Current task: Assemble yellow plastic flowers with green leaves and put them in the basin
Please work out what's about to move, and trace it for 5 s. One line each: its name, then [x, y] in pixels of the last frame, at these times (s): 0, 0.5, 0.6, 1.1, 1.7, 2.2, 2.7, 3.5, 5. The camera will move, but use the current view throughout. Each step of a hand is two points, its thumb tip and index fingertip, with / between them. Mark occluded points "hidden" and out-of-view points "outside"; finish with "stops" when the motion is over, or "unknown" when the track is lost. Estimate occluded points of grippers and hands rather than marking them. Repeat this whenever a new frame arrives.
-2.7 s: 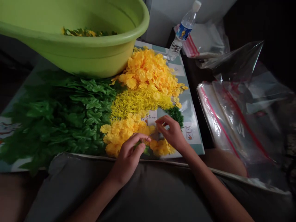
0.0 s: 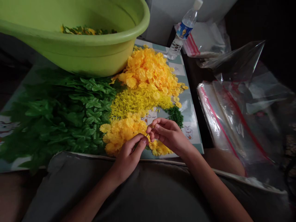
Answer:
thin green flower stem: [147, 136] [147, 137] [147, 137] [147, 137] [144, 138] [134, 129] [132, 126] [137, 127] [146, 136]
small yellow stamen piece: [152, 128] [154, 128] [154, 127] [153, 129] [145, 135] hidden hidden hidden hidden
yellow flower petal disc: hidden hidden hidden hidden hidden hidden [145, 130] [147, 128] [155, 129]
left hand: [146, 139]/[149, 146] [147, 141]/[148, 149] [146, 141]/[148, 149] [146, 141]/[147, 149] [146, 139]/[148, 146] [133, 130]/[136, 141] [131, 128]/[133, 136] [135, 130]/[136, 137] [145, 137]/[145, 147]
right hand: [154, 125]/[154, 127] [155, 125]/[154, 127] [156, 125]/[154, 126] [155, 126]/[154, 126] [149, 132]/[146, 133] [152, 129]/[148, 127] [149, 131]/[145, 128] [150, 127]/[145, 124] [155, 127]/[152, 124]

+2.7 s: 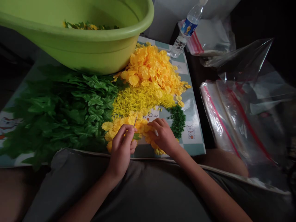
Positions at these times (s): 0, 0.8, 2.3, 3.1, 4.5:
thin green flower stem: [135, 124] [139, 125] [149, 134] [142, 139] [149, 131]
yellow flower petal disc: [148, 129] [150, 127] [158, 127] [142, 137] [154, 123]
left hand: [133, 126]/[136, 134] [138, 128]/[139, 136] [147, 135]/[148, 146] [143, 137]/[143, 135] [148, 135]/[147, 143]
right hand: [151, 130]/[147, 126] [153, 125]/[147, 123] [158, 126]/[155, 122] [146, 138]/[146, 136] [156, 122]/[155, 124]

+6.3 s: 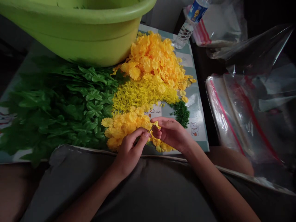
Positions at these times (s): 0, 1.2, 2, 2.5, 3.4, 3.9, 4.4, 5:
thin green flower stem: [150, 131] [142, 138] [140, 144] [138, 142] [135, 141] [138, 141] [142, 137] [141, 141]
yellow flower petal disc: [156, 125] [145, 137] [147, 141] [146, 139] stops
left hand: [149, 133]/[152, 139] [141, 131]/[144, 131] [156, 145]/[148, 131] [148, 138]/[147, 133] [143, 137]/[142, 131] [151, 141]/[146, 129] [147, 138]/[147, 130] [146, 142]/[143, 143]
right hand: [158, 124]/[152, 121] [148, 137]/[148, 133] [151, 142]/[152, 136] [149, 143]/[149, 139] [146, 141]/[150, 137] [149, 138]/[149, 134] [146, 143]/[145, 140] [146, 142]/[146, 137]

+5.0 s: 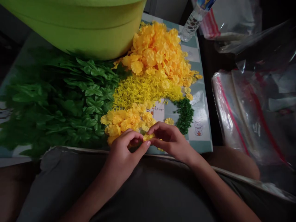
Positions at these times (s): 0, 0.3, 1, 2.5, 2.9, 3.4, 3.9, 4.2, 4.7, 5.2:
thin green flower stem: [142, 139] [142, 139] hidden [144, 136] [140, 136] [137, 136] [148, 137] [150, 137] [148, 142] hidden
yellow flower petal disc: [148, 138] [148, 138] [146, 138] [146, 138] [143, 137] [141, 137] [149, 138] [151, 138] [149, 145] hidden
left hand: [148, 141]/[144, 142] [151, 141]/[146, 143] [150, 139]/[149, 143] [146, 135]/[141, 141] [141, 135]/[135, 145] [138, 136]/[131, 147] [146, 135]/[141, 145] [149, 135]/[143, 147] [147, 145]/[145, 150] [144, 150]/[134, 156]
right hand: [148, 141]/[148, 136] [148, 143]/[149, 137] [148, 141]/[147, 140] [164, 115]/[160, 116] [163, 111]/[157, 112] [169, 111]/[163, 109] [170, 124]/[165, 125] [165, 124]/[160, 126] [129, 107]/[123, 108] [55, 78]/[43, 65]

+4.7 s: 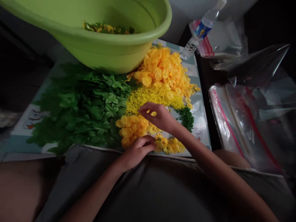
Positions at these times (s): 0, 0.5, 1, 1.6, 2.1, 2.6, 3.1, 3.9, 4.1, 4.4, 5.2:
thin green flower stem: [158, 142] hidden hidden hidden [156, 142] [156, 141] [158, 139] [160, 136] [160, 134] [161, 135] hidden
yellow flower petal disc: [159, 145] hidden hidden hidden [158, 145] [157, 144] [160, 140] [160, 136] [160, 135] [161, 135] hidden
bunch of green leaves: hidden hidden [98, 79] [194, 85] [209, 97] [186, 100] [184, 104] stops
green lobed leaf: hidden hidden hidden hidden hidden hidden [192, 105] [175, 120] [179, 124] [176, 132] [163, 135]
left hand: [157, 144]/[155, 149] [155, 149]/[147, 153] [155, 150]/[147, 154] [157, 144]/[152, 149] [158, 142]/[152, 149] [158, 141]/[152, 148] [160, 137]/[153, 144] [161, 135]/[156, 141] [160, 134]/[156, 139] [160, 134]/[158, 139] [160, 134]/[159, 136]
right hand: [143, 112]/[138, 113] [91, 89]/[84, 80] [104, 77]/[99, 77] [198, 89]/[199, 87] [211, 98]/[217, 103] [193, 99]/[193, 104] [198, 109]/[198, 103] [176, 122]/[172, 122] [180, 127]/[175, 123] [179, 130]/[178, 124] [169, 133]/[166, 133]

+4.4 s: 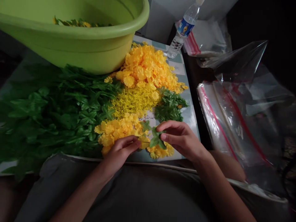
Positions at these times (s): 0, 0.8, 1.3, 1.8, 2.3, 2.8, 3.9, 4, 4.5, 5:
green lobed leaf: [156, 139] [144, 142] [141, 142] [143, 138] [140, 137] stops
left hand: [143, 141]/[141, 147] [142, 142]/[142, 143] [143, 143]/[141, 146] [144, 141]/[141, 143] [141, 140]/[140, 147] [141, 144]/[145, 144] [143, 144]/[143, 150] [143, 143]/[144, 150] [143, 144]/[146, 147] [143, 142]/[143, 148]
right hand: [159, 137]/[159, 130] [149, 141]/[146, 141] [143, 147]/[141, 143] [142, 144]/[141, 139] [143, 144]/[143, 139] [144, 138]/[144, 140] [143, 144]/[141, 146] [144, 144]/[142, 145] [146, 142]/[143, 143] [146, 143]/[140, 143]

